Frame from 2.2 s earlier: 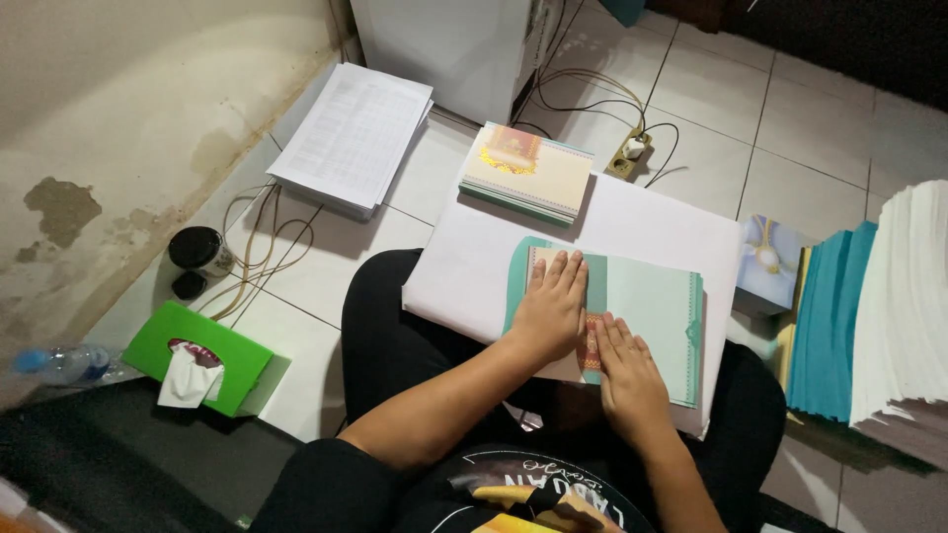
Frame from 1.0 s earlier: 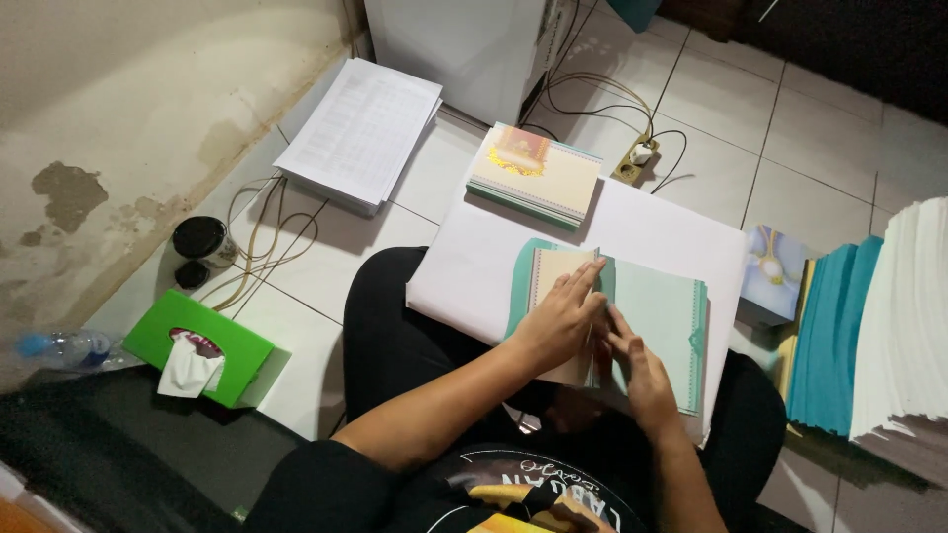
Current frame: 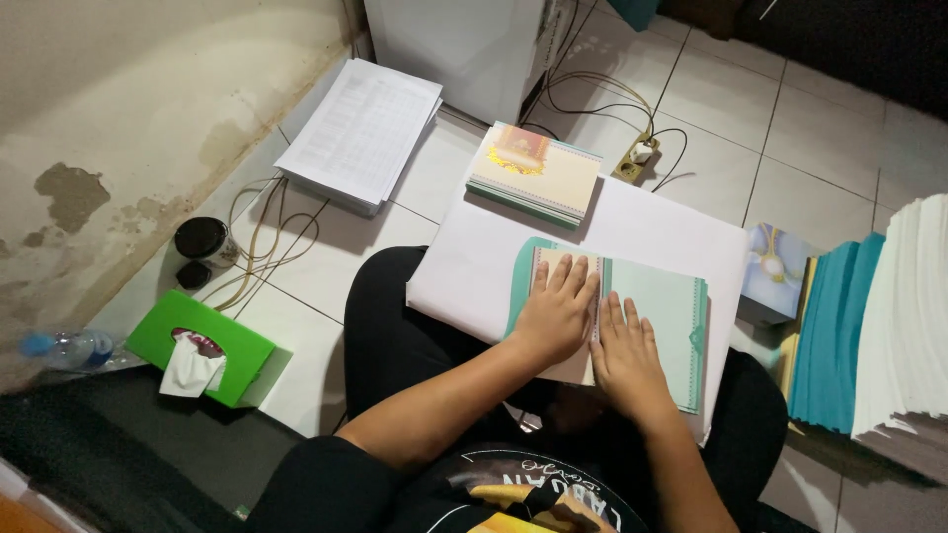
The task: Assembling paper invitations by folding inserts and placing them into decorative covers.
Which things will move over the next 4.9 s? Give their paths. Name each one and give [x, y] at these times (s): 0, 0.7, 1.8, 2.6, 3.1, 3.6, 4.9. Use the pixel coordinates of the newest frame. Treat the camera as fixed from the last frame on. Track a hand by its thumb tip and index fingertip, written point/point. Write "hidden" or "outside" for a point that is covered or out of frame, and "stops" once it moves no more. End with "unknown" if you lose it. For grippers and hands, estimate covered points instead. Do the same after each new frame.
left hand: [585, 310]/[595, 275] [591, 308]/[605, 269] [594, 295]/[611, 262] stops
right hand: [592, 342]/[602, 305] [596, 329]/[604, 290] [596, 344]/[599, 307] [596, 341]/[601, 301] [599, 319]/[602, 282] [601, 357]/[606, 317] [606, 297]/[614, 261]

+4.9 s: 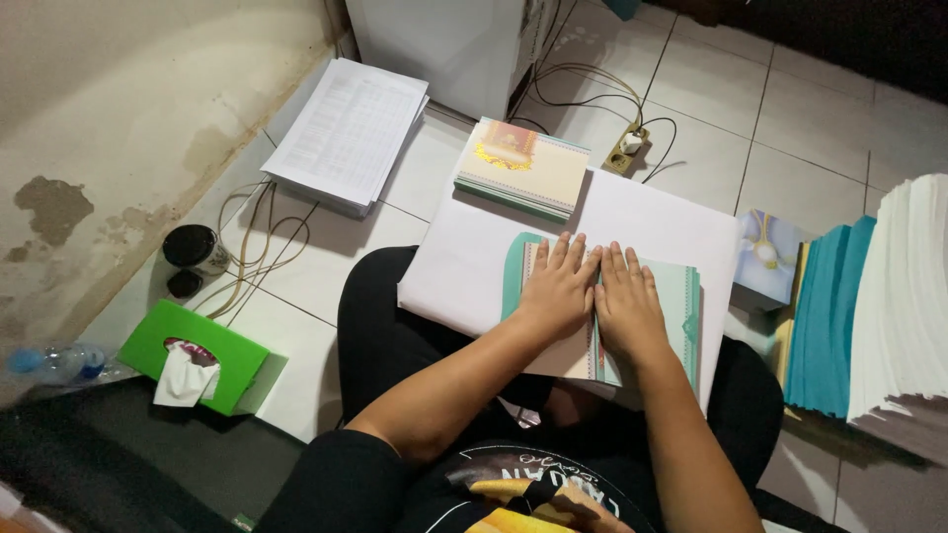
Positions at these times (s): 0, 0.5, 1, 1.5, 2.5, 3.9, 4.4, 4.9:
left hand: [590, 290]/[598, 251] [589, 287]/[599, 251] [589, 290]/[598, 253] [588, 289]/[596, 253] [592, 286]/[599, 253] [595, 286]/[602, 256] [596, 302]/[599, 266] [562, 389]/[601, 336]
right hand: [598, 290]/[604, 253] [594, 334]/[600, 294] [597, 317]/[602, 277] [595, 305]/[600, 266] [597, 320]/[602, 283] [601, 319]/[602, 284] [602, 300]/[601, 267] [613, 300]/[619, 265]

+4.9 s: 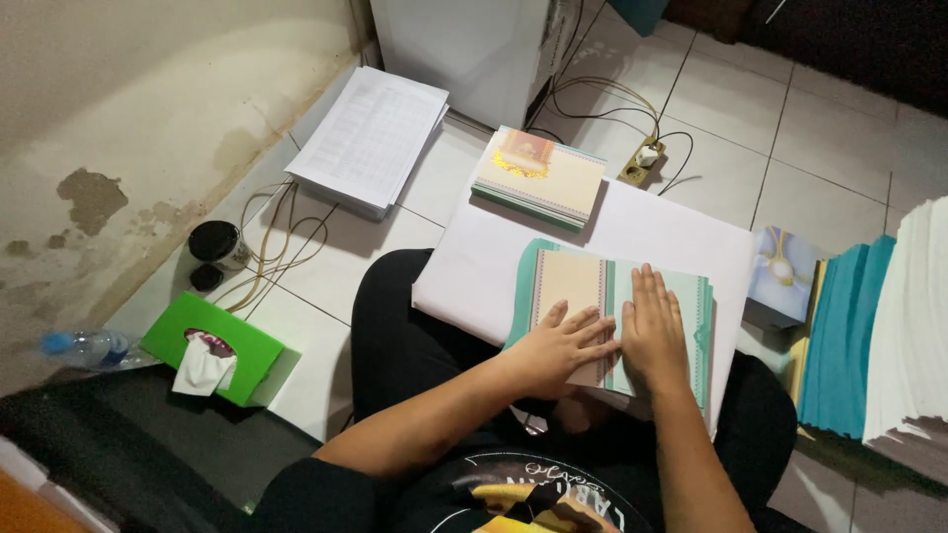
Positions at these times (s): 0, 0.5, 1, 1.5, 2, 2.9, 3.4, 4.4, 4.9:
cream and teal invitation card: [615, 326] [622, 330] [609, 232] [551, 168] [540, 168] stops
cream and teal invitation card: hidden [605, 274] [605, 274] [605, 274] [605, 274] [645, 302] [648, 296] [661, 306] [636, 317]
left hand: [574, 393]/[615, 341] [598, 345]/[639, 334] [545, 219]/[543, 175] [507, 175]/[501, 166] [609, 292]/[621, 264] [623, 324]/[616, 307] [604, 294]/[608, 281] [594, 302]/[595, 276] [594, 289]/[589, 241]
right hand: [628, 305]/[635, 271] [633, 323]/[636, 272] [643, 275]/[646, 280] [582, 207]/[617, 191] [660, 294]/[684, 272] [713, 342]/[679, 314] [654, 357]/[639, 317] [715, 344]/[732, 298] [603, 334]/[620, 294]

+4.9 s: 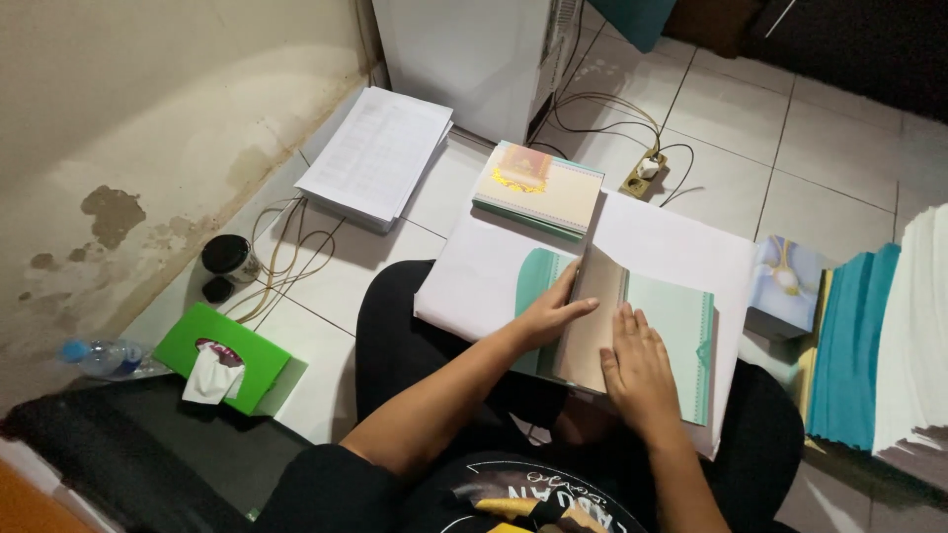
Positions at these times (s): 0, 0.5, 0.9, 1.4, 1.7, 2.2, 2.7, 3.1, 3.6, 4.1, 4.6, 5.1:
left hand: [592, 306]/[587, 258] [594, 327]/[617, 295] [608, 303]/[624, 271] [606, 298]/[620, 269] [609, 302]/[620, 270] [616, 299]/[626, 276] [610, 301]/[626, 276] [614, 299]/[627, 275] [612, 299]/[627, 273] [621, 307]/[628, 277] [608, 380]/[621, 327] [589, 356]/[615, 316]
right hand: [604, 351]/[620, 310] [604, 354]/[612, 312] [608, 353]/[617, 315] [610, 347]/[620, 309] [617, 319]/[623, 282] [607, 376]/[620, 333] [610, 353]/[621, 315] [616, 328]/[628, 293] [615, 350]/[624, 313] [618, 363]/[623, 322] [628, 341]/[634, 302] [634, 335]/[631, 302]

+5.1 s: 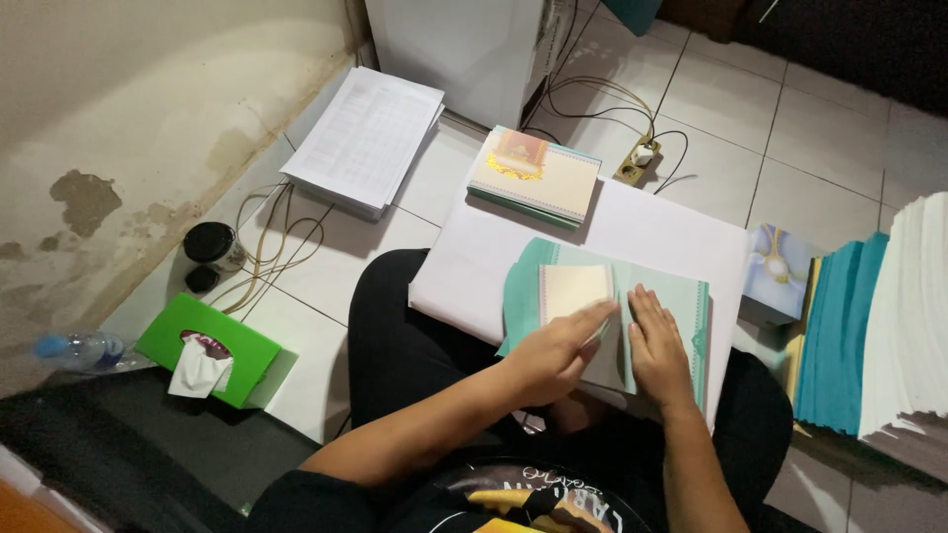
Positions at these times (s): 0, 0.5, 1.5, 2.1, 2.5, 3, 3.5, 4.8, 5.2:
cream and teal invitation card: [616, 332] [664, 313] [618, 320] [621, 322] [626, 321] [620, 321] [620, 325] [608, 284] [539, 168]
left hand: [589, 346]/[616, 305] [633, 344]/[610, 288] [590, 333]/[600, 267] [604, 335]/[618, 298] [607, 330]/[612, 288] [598, 329]/[604, 289] [600, 333]/[607, 293] [536, 278]/[540, 246] [483, 162]/[474, 140]
right hand: [632, 324]/[630, 292] [662, 338]/[671, 327] [632, 333]/[630, 299] [616, 333]/[624, 298] [621, 340]/[621, 301] [620, 312]/[621, 276] [620, 306]/[626, 274] [662, 300]/[667, 287] [618, 304]/[620, 291]

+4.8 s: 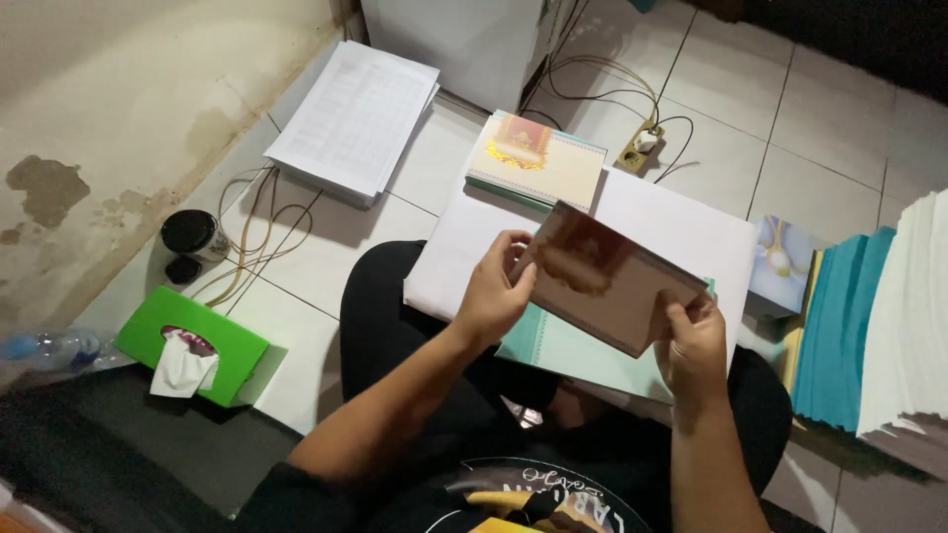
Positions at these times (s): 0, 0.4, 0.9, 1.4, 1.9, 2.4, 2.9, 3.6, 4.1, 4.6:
cream and teal invitation card: [610, 280] [538, 156] stops
cream and teal invitation card: [600, 348] [600, 348] [600, 348] [600, 348] [600, 348] [612, 318] [609, 314] [629, 319] [633, 323] [625, 330]
left hand: [537, 273]/[541, 240] [481, 149]/[471, 125] [571, 244]/[574, 211] [611, 467]/[586, 434] [611, 326]/[617, 282] [619, 339]/[625, 297] [611, 301]/[612, 298] [593, 274]/[583, 305] [594, 282]/[585, 295] [578, 280]/[563, 230]
right hand: [664, 296]/[670, 282] [619, 298]/[621, 284] [619, 298]/[622, 286] [617, 305]/[621, 282] [619, 330]/[617, 296] [675, 351]/[711, 334] [626, 355]/[616, 317] [672, 377]/[676, 317] [614, 345]/[631, 304] [605, 349]/[619, 305]

